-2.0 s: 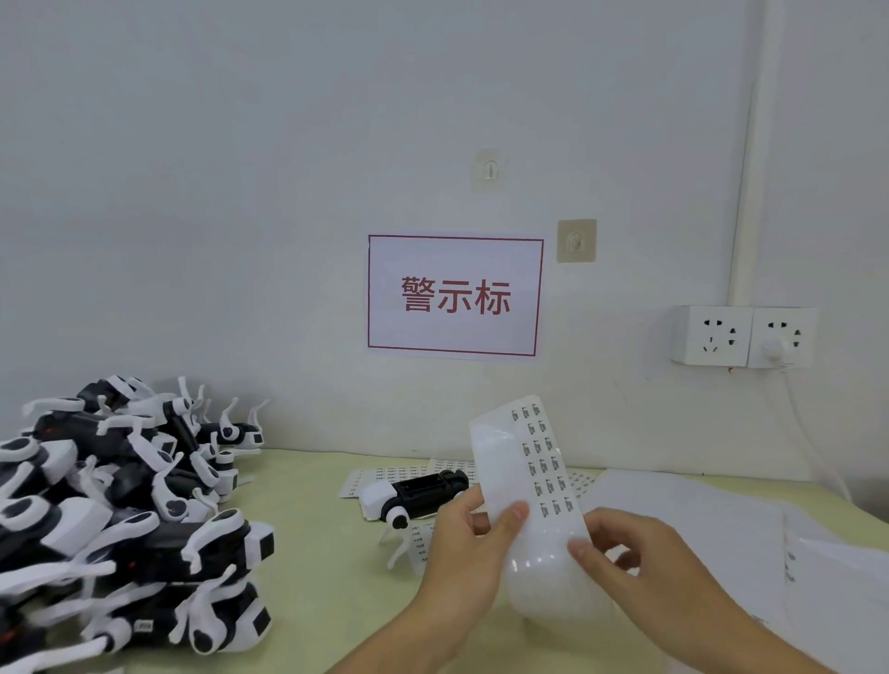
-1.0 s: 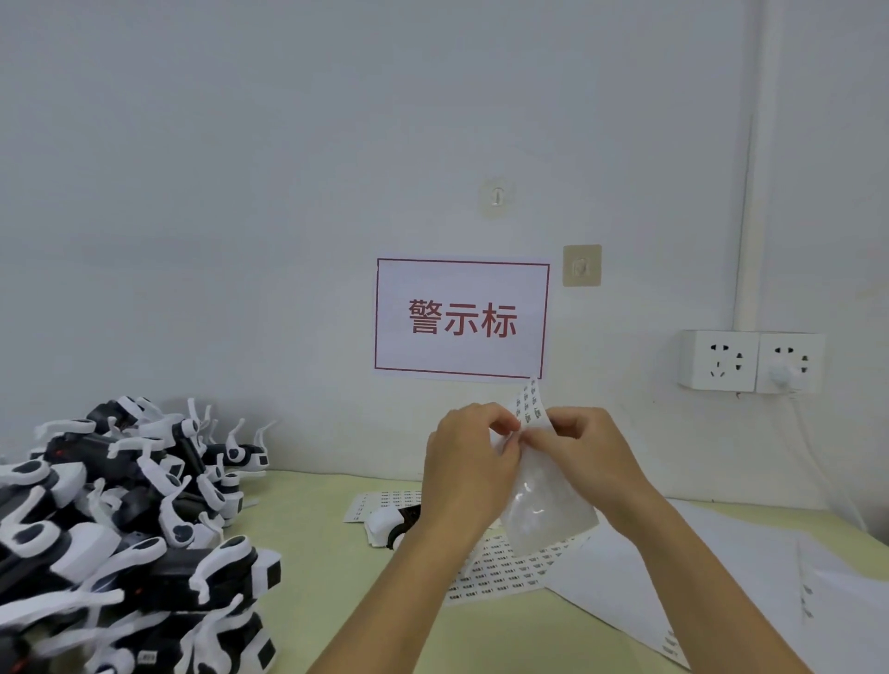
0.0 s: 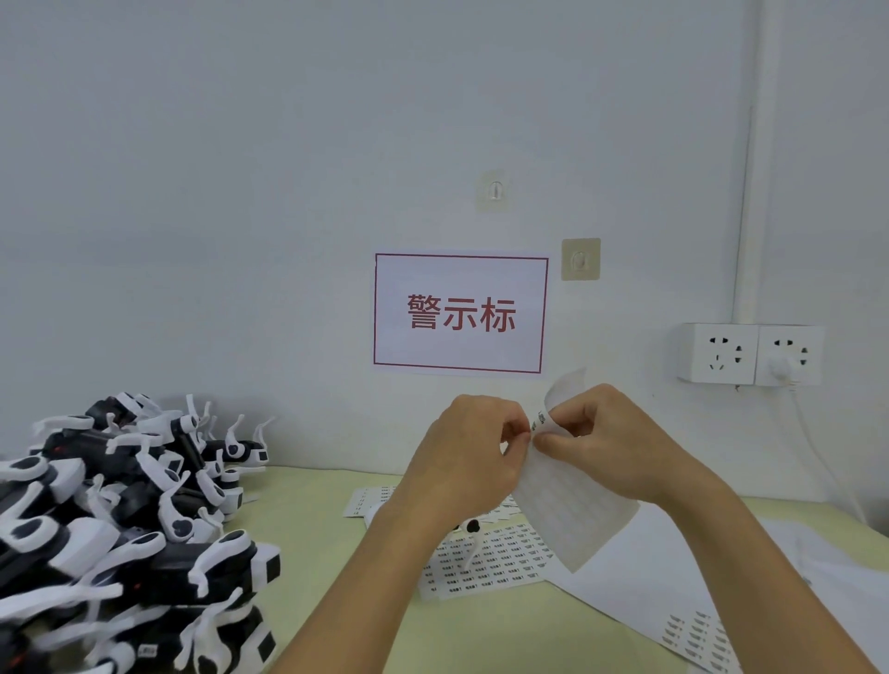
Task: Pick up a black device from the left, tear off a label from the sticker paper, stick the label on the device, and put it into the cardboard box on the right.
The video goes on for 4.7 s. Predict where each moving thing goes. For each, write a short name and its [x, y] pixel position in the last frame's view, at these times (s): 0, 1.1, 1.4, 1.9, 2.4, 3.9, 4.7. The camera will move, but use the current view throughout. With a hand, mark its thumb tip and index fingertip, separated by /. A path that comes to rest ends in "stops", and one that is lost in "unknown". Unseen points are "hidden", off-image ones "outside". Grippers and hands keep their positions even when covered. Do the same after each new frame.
white sticker sheet: [572, 484] [574, 481] [624, 555] [617, 608] stops
black and white robot dog device: [424, 521] [424, 521] [424, 521] [424, 521] [424, 521] [424, 521] [474, 460]
small white label: [536, 424] [509, 424] [502, 415] [514, 424] [509, 416] [497, 454] [509, 424]
left hand: [526, 426]/[532, 435] [506, 422]/[513, 433] [494, 411]/[500, 412] [513, 420]/[508, 398] [503, 413]/[508, 411] [453, 475]/[448, 436] [497, 443]/[478, 416]
right hand: [539, 434]/[581, 452] [554, 440]/[539, 456] [604, 484]/[597, 482] [523, 414]/[517, 421] [512, 411]/[510, 419] [502, 447]/[496, 457] [510, 421]/[517, 429]

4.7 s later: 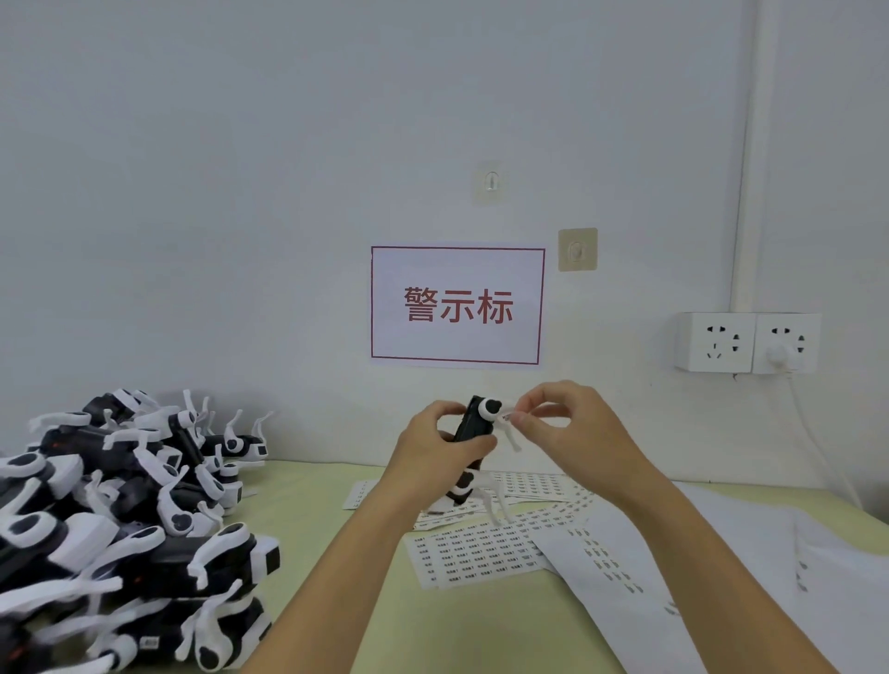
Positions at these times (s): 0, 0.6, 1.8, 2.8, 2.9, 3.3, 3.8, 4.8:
black and white robot dog device: [468, 447] [483, 425] [483, 418] [479, 413] stops
small white label: [506, 414] [509, 405] [500, 406] [498, 398] [497, 398] hidden hidden hidden
left hand: [494, 433]/[475, 407] [509, 428]/[494, 362] [507, 415]/[494, 352] [501, 401]/[495, 353] [499, 401]/[495, 352] [497, 399]/[491, 350] [495, 396]/[490, 350] [491, 381]/[492, 354]
right hand: [507, 410]/[514, 419] [508, 397]/[515, 401] [502, 397]/[502, 397] [500, 391]/[499, 388] [498, 390]/[499, 387] [497, 388]/[498, 382] [499, 386]/[500, 378] [504, 371]/[503, 357]

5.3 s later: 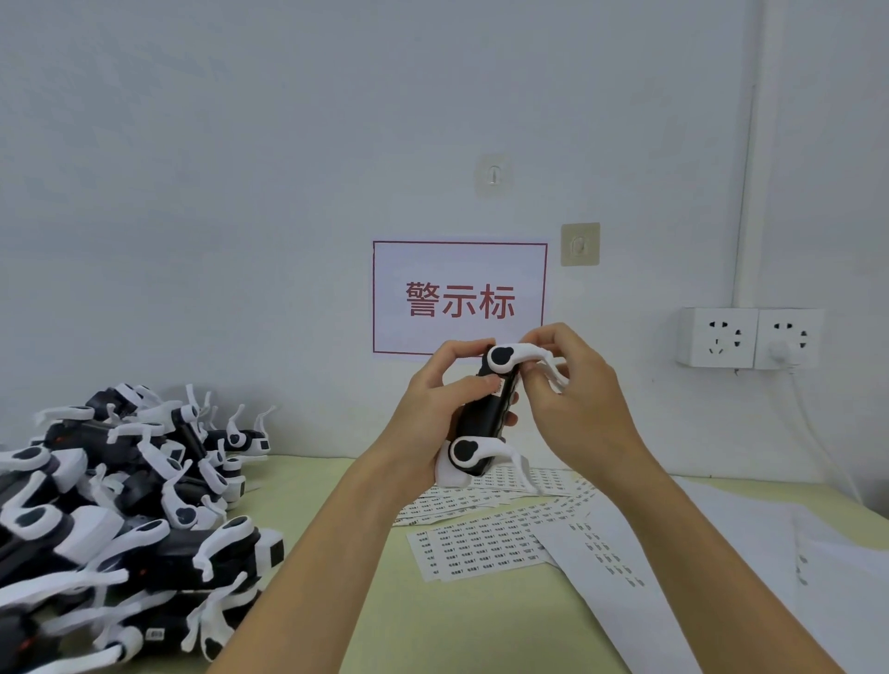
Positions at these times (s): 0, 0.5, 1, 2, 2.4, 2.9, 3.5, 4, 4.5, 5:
black and white robot dog device: [482, 411] [487, 411] [490, 417] [486, 423] [494, 424] [495, 422] [509, 373] [500, 374] [489, 376] [510, 372]
small white label: [499, 388] [503, 390] [506, 393] [504, 399] [512, 402] [514, 401] [536, 365] [521, 384] [509, 389] [536, 367]
left hand: [496, 385]/[502, 352] [498, 396]/[505, 352] [504, 406]/[509, 355] [506, 406]/[510, 362] [513, 401]/[517, 361] [513, 402]/[519, 364] [462, 358]/[465, 376] [437, 353]/[451, 352] [426, 352]/[450, 351] [449, 347]/[467, 356]
right hand: [523, 355]/[514, 354] [532, 358]/[515, 354] [534, 363]/[516, 357] [510, 379]/[497, 355] [503, 361]/[490, 355] [510, 356]/[495, 355] [553, 335]/[551, 339] [545, 374]/[551, 360] [528, 381]/[540, 361] [561, 338]/[535, 350]

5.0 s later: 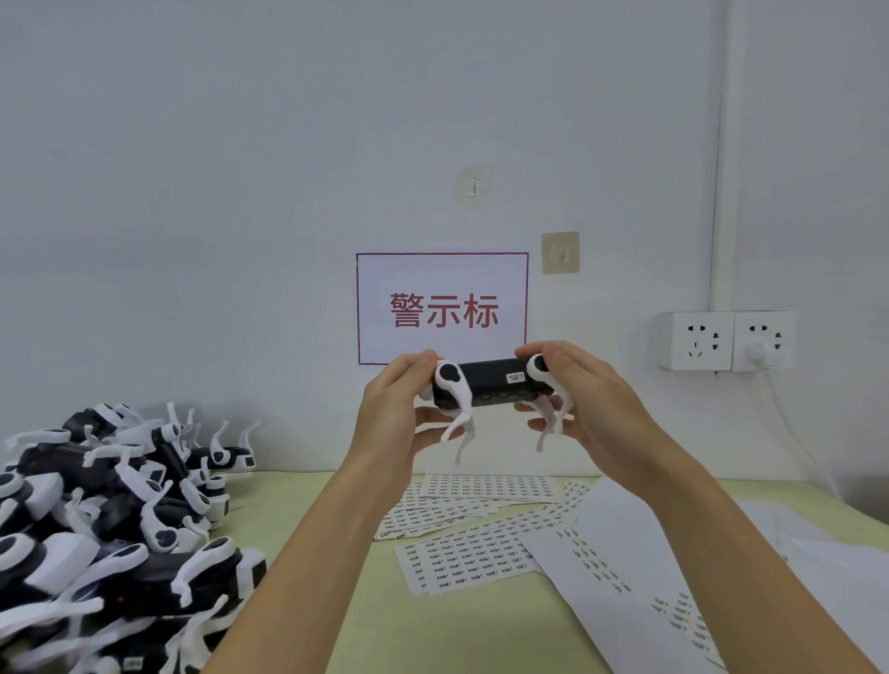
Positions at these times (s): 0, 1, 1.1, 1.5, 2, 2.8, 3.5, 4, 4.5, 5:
black and white robot dog device: [490, 382] [766, 527] [846, 509] outside outside hidden hidden hidden hidden hidden
black and white robot dog device: [167, 578] [167, 578] [167, 578] [167, 578] [167, 578] [167, 578] [167, 578] [167, 578] [255, 547] [453, 506]
black and white robot dog device: [156, 650] [156, 650] [156, 650] [156, 650] [156, 650] [156, 650] [156, 650] [156, 650] [286, 606] [330, 586]
small white label: [515, 377] [804, 522] [888, 511] hidden hidden hidden hidden hidden hidden hidden
left hand: [429, 359]/[448, 367] [680, 525]/[698, 492] [723, 565]/[750, 547] [755, 670]/[789, 637] [782, 640]/[888, 672] [707, 629]/[757, 642] [484, 499]/[493, 501] unknown
right hand: [539, 348]/[514, 360] [819, 498]/[784, 534] outside/[868, 525] outside outside [762, 531]/[718, 516] [610, 635]/outside unknown

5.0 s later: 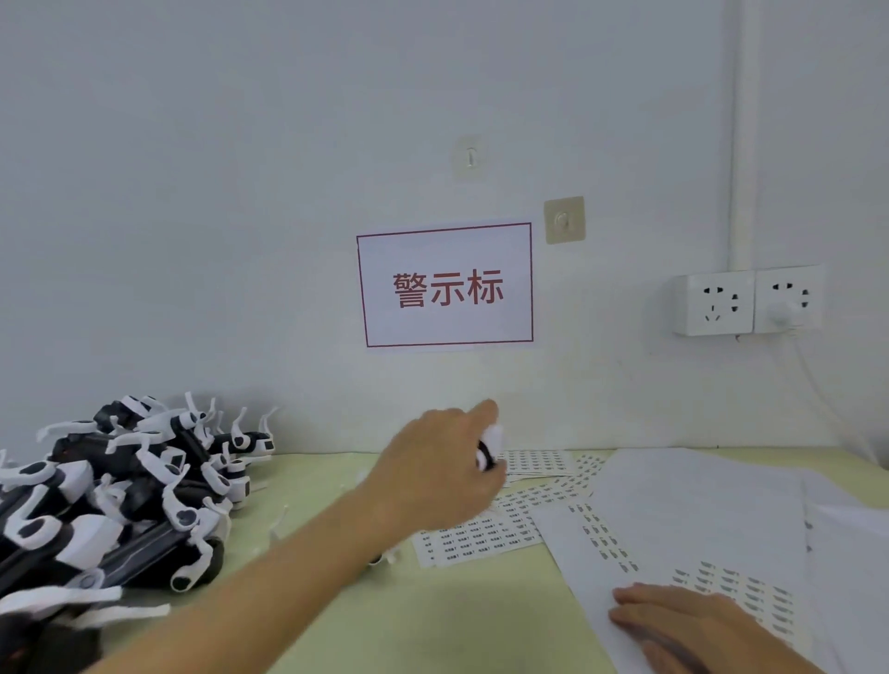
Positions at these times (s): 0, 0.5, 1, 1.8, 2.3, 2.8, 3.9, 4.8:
white sticker sheet: [604, 567] [604, 567] [604, 567] [604, 567] [604, 567] [604, 567] [587, 529] [604, 599]
black and white robot dog device: [438, 479] [475, 523] [458, 520] [459, 507] [449, 507] stops
left hand: [508, 455]/[488, 437] [562, 506]/[524, 449] [493, 503]/[484, 451] [483, 518]/[453, 501] [594, 531]/[586, 471] [629, 589]/[601, 516] [587, 527]/[585, 494] [589, 529]/[590, 528]
right hand: [643, 605]/[607, 633] [620, 607]/[605, 631] outside/[615, 636] [638, 612]/[591, 565] [681, 651]/[613, 634] [662, 573]/[641, 543] [595, 536]/[581, 530] [593, 538]/[582, 545]

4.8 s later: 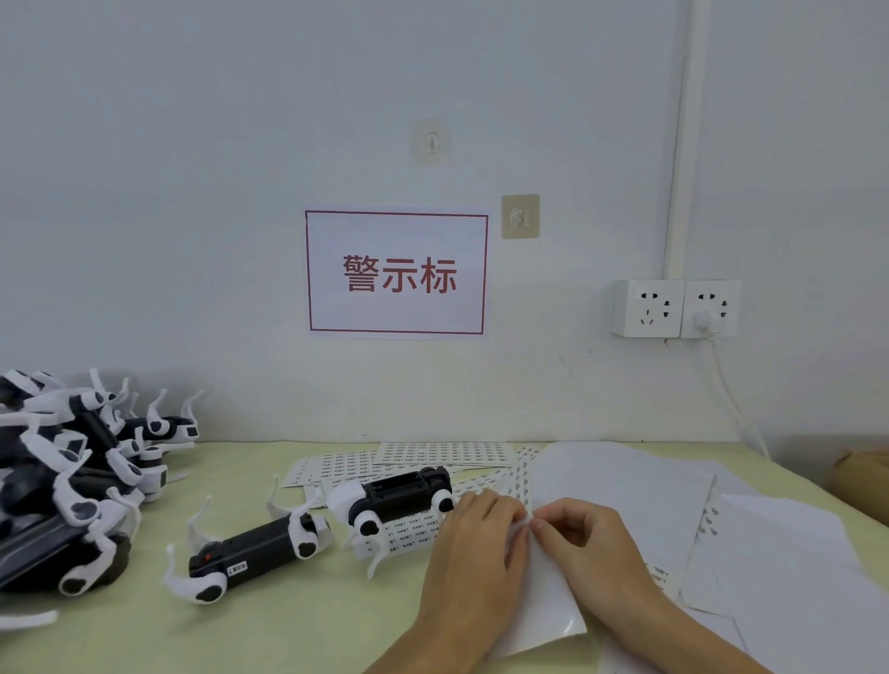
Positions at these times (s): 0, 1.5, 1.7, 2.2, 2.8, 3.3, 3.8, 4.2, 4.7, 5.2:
small white label: hidden [523, 517] [516, 510] [502, 501] [494, 496] [492, 498] [506, 503] [502, 507] [518, 518] [517, 518]
left hand: [528, 517]/[529, 516] [515, 512]/[524, 523] [512, 510]/[522, 521] [499, 500]/[512, 515] [490, 493]/[499, 508] [484, 506]/[511, 497] [504, 508]/[510, 513] [507, 502]/[509, 517] [513, 522]/[523, 529] [497, 537]/[513, 525]
right hand: [531, 525]/[521, 532] [530, 532]/[517, 537] [529, 532]/[518, 537] [537, 531]/[526, 535] [516, 551]/[485, 484] [533, 539]/[504, 512] [534, 538]/[512, 513] [533, 520]/[523, 508] [525, 524]/[520, 528] [534, 534]/[510, 518]

